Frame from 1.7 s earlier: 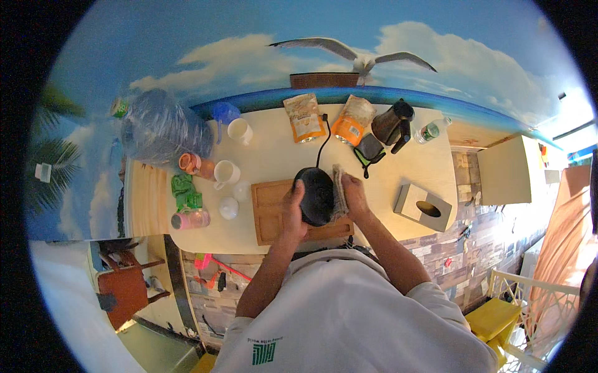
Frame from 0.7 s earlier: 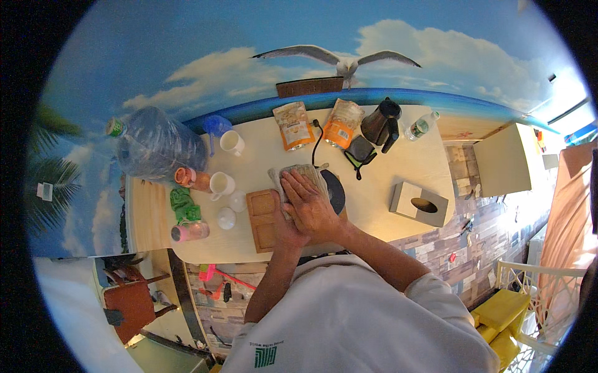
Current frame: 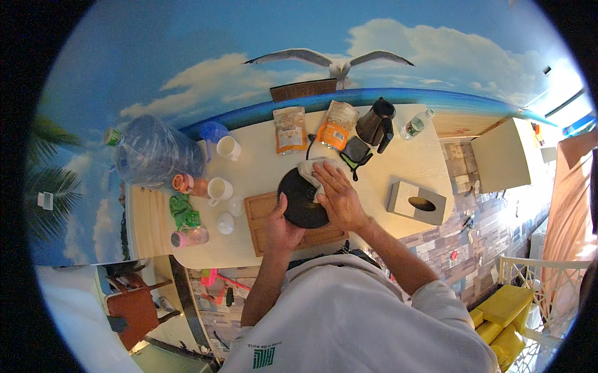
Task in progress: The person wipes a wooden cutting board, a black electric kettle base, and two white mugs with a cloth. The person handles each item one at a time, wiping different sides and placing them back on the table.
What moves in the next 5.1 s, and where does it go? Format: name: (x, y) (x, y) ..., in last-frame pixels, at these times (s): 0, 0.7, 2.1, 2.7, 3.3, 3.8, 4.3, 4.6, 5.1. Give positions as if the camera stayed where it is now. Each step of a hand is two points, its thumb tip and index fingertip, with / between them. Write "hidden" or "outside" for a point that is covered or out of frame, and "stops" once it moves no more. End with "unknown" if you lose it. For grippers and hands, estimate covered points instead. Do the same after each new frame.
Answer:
black round kettle base with cord: (306, 198) (309, 201) (304, 190) (315, 207) (320, 218) (322, 217) (336, 198) (329, 195) (308, 171)
grey-beige cloth: (318, 174) (317, 175) (322, 199) (306, 180) (310, 183) (310, 185) (306, 200) (307, 208) (364, 181)
left hand: (279, 193)/(294, 180) (279, 197)/(298, 184) (265, 193)/(291, 180) (281, 194)/(303, 186) (299, 202)/(310, 196) (271, 198)/(307, 186) (266, 199)/(306, 186) (274, 188)/(307, 185) (291, 177)/(300, 168)
right hand: (318, 198)/(317, 172) (313, 205)/(315, 176) (319, 226)/(316, 205) (311, 205)/(301, 187) (306, 200)/(300, 189) (302, 214)/(300, 204) (315, 234)/(307, 231) (332, 246)/(325, 242) (363, 190)/(360, 186)

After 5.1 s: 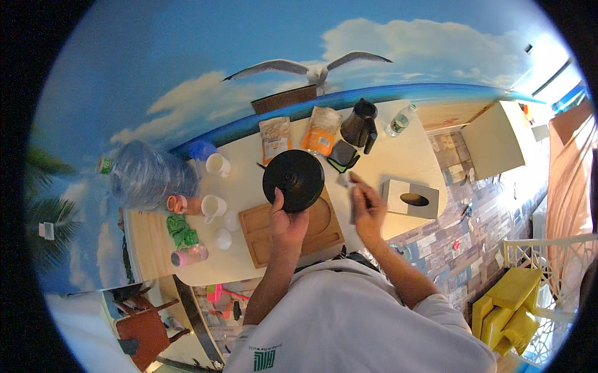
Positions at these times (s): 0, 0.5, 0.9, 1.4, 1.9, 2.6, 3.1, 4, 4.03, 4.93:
black round kettle base with cord: (293, 181) (315, 181) (325, 198) (320, 195) (323, 206) (316, 187) (311, 189) (309, 212) (309, 214) (308, 206)
grey-beige cloth: (349, 185) (341, 163) (340, 159) (332, 163) (319, 169) (339, 166) (330, 170) (316, 172) (315, 170) (293, 194)
left hand: (277, 189)/(286, 178) (312, 193)/(311, 181) (313, 205)/(316, 192) (312, 203)/(314, 189) (308, 206)/(312, 195) (305, 195)/(310, 185) (298, 194)/(305, 183) (294, 208)/(301, 198) (296, 207)/(302, 198) (271, 207)/(292, 191)
right hand: (348, 194)/(345, 190) (345, 160)/(343, 151) (338, 161)/(338, 160) (341, 180)/(338, 164) (334, 177)/(327, 168) (344, 192)/(345, 172) (340, 196)/(335, 184) (325, 183)/(325, 180) (323, 185)/(323, 182) (291, 227)/(293, 195)

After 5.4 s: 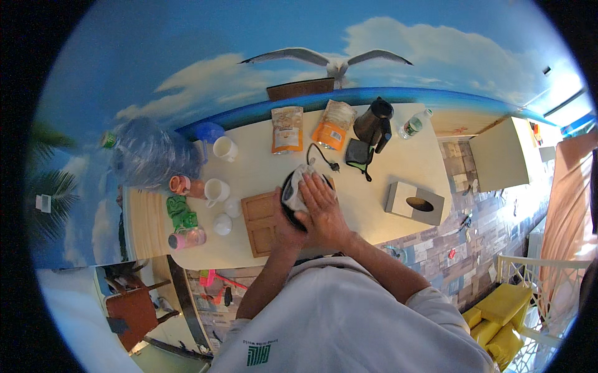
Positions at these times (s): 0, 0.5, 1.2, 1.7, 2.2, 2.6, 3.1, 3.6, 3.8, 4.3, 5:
black round kettle base with cord: (305, 200) (309, 200) (294, 190) (306, 195) (299, 201) (306, 206) (319, 218) (325, 223) (319, 220) (302, 185) (318, 206)
grey-beige cloth: (299, 187) (295, 194) (309, 195) (306, 215) (317, 178) (331, 165) (335, 175) (336, 186) (348, 192) (342, 223) (329, 228)
left hand: (274, 194)/(298, 180) (274, 194)/(295, 181) (260, 185)/(285, 170) (276, 198)/(299, 182) (274, 194)/(295, 180) (274, 197)/(298, 184) (300, 195)/(316, 194) (311, 204)/(322, 203) (304, 202)/(313, 198) (316, 188)/(297, 172) (317, 205)/(307, 191)
right hand: (300, 213)/(302, 186) (299, 211)/(291, 191) (315, 212)/(316, 197) (305, 225)/(310, 220) (325, 173)/(325, 177) (338, 172)/(338, 155) (320, 176)/(333, 187) (328, 182)/(334, 189) (340, 175)/(345, 187) (339, 208)/(343, 209) (327, 217)/(333, 214)

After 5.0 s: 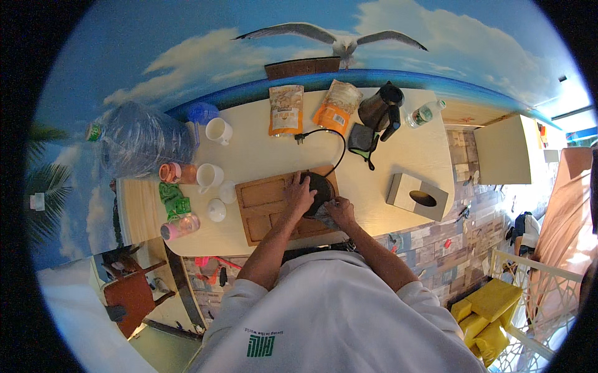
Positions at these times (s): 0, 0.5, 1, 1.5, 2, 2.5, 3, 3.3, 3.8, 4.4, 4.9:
grey-beige cloth: (327, 215) (322, 209) (347, 182) (373, 153) (369, 171) (364, 190) (358, 209) (359, 212) (365, 201) (366, 221) (395, 182)
steel kettle with black lid and handle: (381, 109) (381, 109) (381, 109) (381, 109) (388, 106) (378, 158) (367, 164) (368, 163) (368, 166) (365, 180) (363, 184)
left hand: (315, 192)/(305, 176) (315, 204)/(300, 199) (317, 201)/(300, 195) (313, 201)/(298, 188) (314, 202)/(306, 195) (334, 200)/(326, 195) (341, 211)/(333, 204) (322, 216)/(317, 211) (304, 230)/(300, 228) (365, 208)/(360, 201) (374, 210)/(361, 209)
right hand: (325, 204)/(332, 201) (323, 202)/(329, 199) (324, 206)/(328, 200) (379, 138)/(395, 139) (378, 120)/(386, 122) (366, 186)/(375, 181) (357, 195)/(366, 191) (361, 195)/(368, 193) (363, 188)/(379, 183) (360, 205)/(363, 201) (398, 182)/(396, 170)

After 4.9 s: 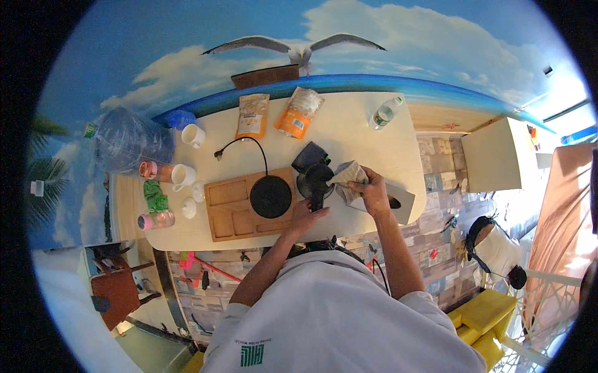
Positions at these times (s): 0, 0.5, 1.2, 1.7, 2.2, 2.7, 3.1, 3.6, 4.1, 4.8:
grey-beige cloth: (349, 181) (348, 176) (312, 161) (309, 167) (316, 183) (328, 198) (327, 204) (327, 202) (330, 215) (338, 207)
steel kettle with black lid and handle: (315, 183) (315, 181) (311, 181) (315, 182) (317, 192) (325, 181) (328, 183) (322, 185) (320, 188) (316, 190)
left hand: (330, 210)/(319, 210) (327, 210)/(319, 210) (329, 207)/(324, 204) (326, 209)/(322, 202) (322, 222)/(322, 209) (314, 210)/(315, 200) (332, 172)/(332, 163) (329, 177)/(327, 173) (327, 177)/(328, 174) (330, 176)/(330, 177)
right hand: (349, 180)/(351, 169) (354, 167)/(353, 159) (308, 180)/(306, 164) (310, 185)/(307, 172) (317, 205)/(312, 193) (327, 221)/(325, 212) (326, 207)/(333, 198) (322, 209)/(334, 199) (321, 214)/(322, 211) (328, 215)/(334, 204)

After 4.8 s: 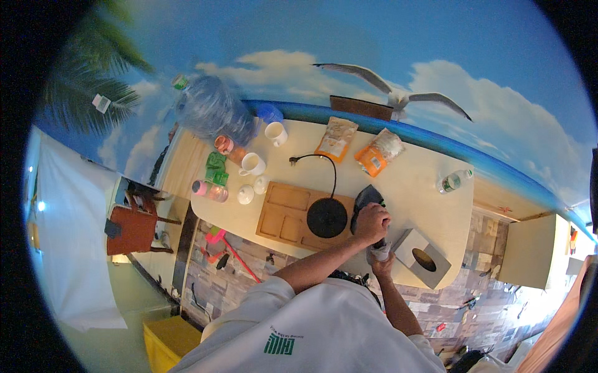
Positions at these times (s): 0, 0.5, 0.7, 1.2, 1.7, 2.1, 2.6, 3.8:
grey-beige cloth: (380, 251) (377, 253) (375, 252) (378, 255) (380, 254) (369, 255) (370, 242) (360, 250)
left hand: (386, 220)/(386, 221) (386, 220)/(385, 218) (385, 220)/(384, 219) (387, 220)/(387, 219) (388, 224)/(387, 221) (384, 219)/(383, 217) (383, 220)/(383, 218) (378, 212)/(379, 201)
right hand: (369, 254)/(377, 247) (370, 254)/(381, 247) (371, 256)/(384, 248) (372, 257)/(385, 251) (364, 255)/(373, 249) (359, 254)/(366, 247) (362, 247)/(374, 244) (356, 254)/(363, 245)

